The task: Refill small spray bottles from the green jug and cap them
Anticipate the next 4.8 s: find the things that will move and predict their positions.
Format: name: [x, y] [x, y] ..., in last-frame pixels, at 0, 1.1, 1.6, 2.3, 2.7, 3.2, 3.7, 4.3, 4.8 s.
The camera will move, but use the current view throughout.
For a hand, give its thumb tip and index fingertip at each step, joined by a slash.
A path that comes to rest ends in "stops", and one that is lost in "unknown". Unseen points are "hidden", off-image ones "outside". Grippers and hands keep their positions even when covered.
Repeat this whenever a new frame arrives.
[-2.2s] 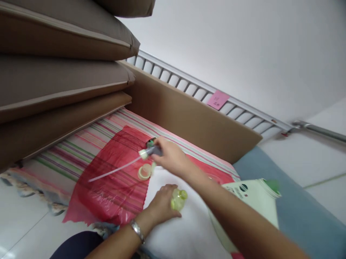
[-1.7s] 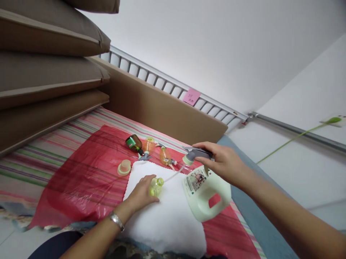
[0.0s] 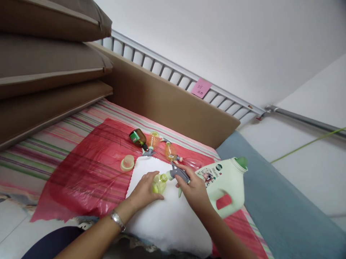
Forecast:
gray trigger spray head with tube: [180, 174] [172, 175] [171, 174] [171, 176] [174, 179] [166, 171] [167, 171] [172, 167] [174, 169]
left hand: [162, 199]/[161, 173] [164, 201]/[162, 173] [164, 199]/[161, 172] [166, 181]/[166, 173] [165, 182]/[166, 174] [167, 185]/[168, 178] [167, 184]/[167, 175] [163, 199]/[159, 173] [162, 197]/[158, 174]
right hand: [177, 175]/[176, 166] [172, 178]/[169, 176] [169, 177]/[169, 176] [181, 174]/[172, 161] [176, 178]/[162, 178] [164, 177]/[167, 172] [168, 179]/[169, 173] [171, 176]/[171, 164] [172, 178]/[172, 169]

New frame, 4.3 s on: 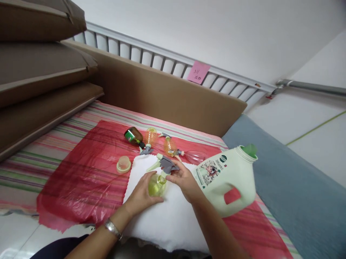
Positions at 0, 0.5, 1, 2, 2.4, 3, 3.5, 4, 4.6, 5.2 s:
gray trigger spray head with tube: [167, 165] [169, 167] [171, 173] [168, 173] [167, 174] [166, 174] [165, 175] [165, 170] stops
yellow translucent spray bottle: [157, 186] [157, 185] [157, 186] [157, 189] [157, 190] [157, 193] [157, 195] [159, 192] [154, 189] [153, 189]
right hand: [166, 176]/[166, 161] [167, 178]/[167, 167] [165, 182]/[170, 176] [161, 183]/[166, 179] unknown

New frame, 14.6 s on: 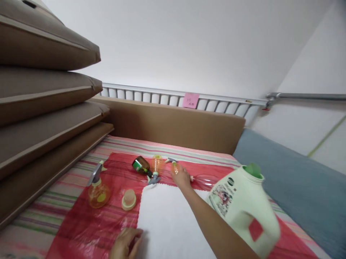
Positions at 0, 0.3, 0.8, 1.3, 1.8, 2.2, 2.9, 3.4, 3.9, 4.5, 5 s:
yellow translucent spray bottle: [176, 170] [176, 169] [203, 228] outside outside outside outside outside outside outside outside
gray trigger spray head with tube: [171, 160] [170, 159] [185, 169] [194, 212] outside outside outside [218, 234] [270, 247] outside [212, 241]
left hand: [141, 237]/[143, 235] [141, 236]/[144, 236] [148, 238]/[148, 224] outside/[172, 230] outside/[194, 244] outside outside outside/[190, 245] outside outside outside/[120, 238]
right hand: [173, 172]/[179, 164] [172, 171]/[179, 164] [220, 226]/[196, 215] outside outside/[203, 241] outside/[216, 256] outside/[219, 254] outside/[211, 249] [242, 253]/[225, 233] outside/[314, 247] [209, 250]/[202, 243]

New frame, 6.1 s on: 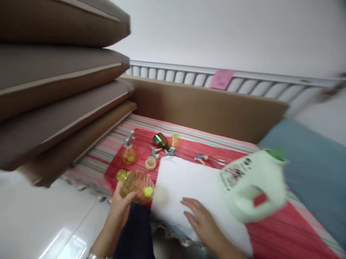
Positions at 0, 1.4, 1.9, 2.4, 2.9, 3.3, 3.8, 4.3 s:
yellow translucent spray bottle: [137, 187] [181, 175] stops
large pale green jug: [254, 186] [261, 185] [258, 212] [262, 214] [255, 200] [250, 196] [248, 193] [246, 189]
left hand: [133, 190]/[128, 174] [185, 182]/[182, 165] [182, 186]/[179, 167] [183, 186]/[181, 168] stops
right hand: [186, 210]/[180, 202] [273, 188]/[276, 197] [279, 211]/[279, 210] [267, 205]/[276, 206] [255, 192]/[259, 188] [250, 188]/[257, 184] [248, 183]/[253, 178] [245, 181]/[255, 178]

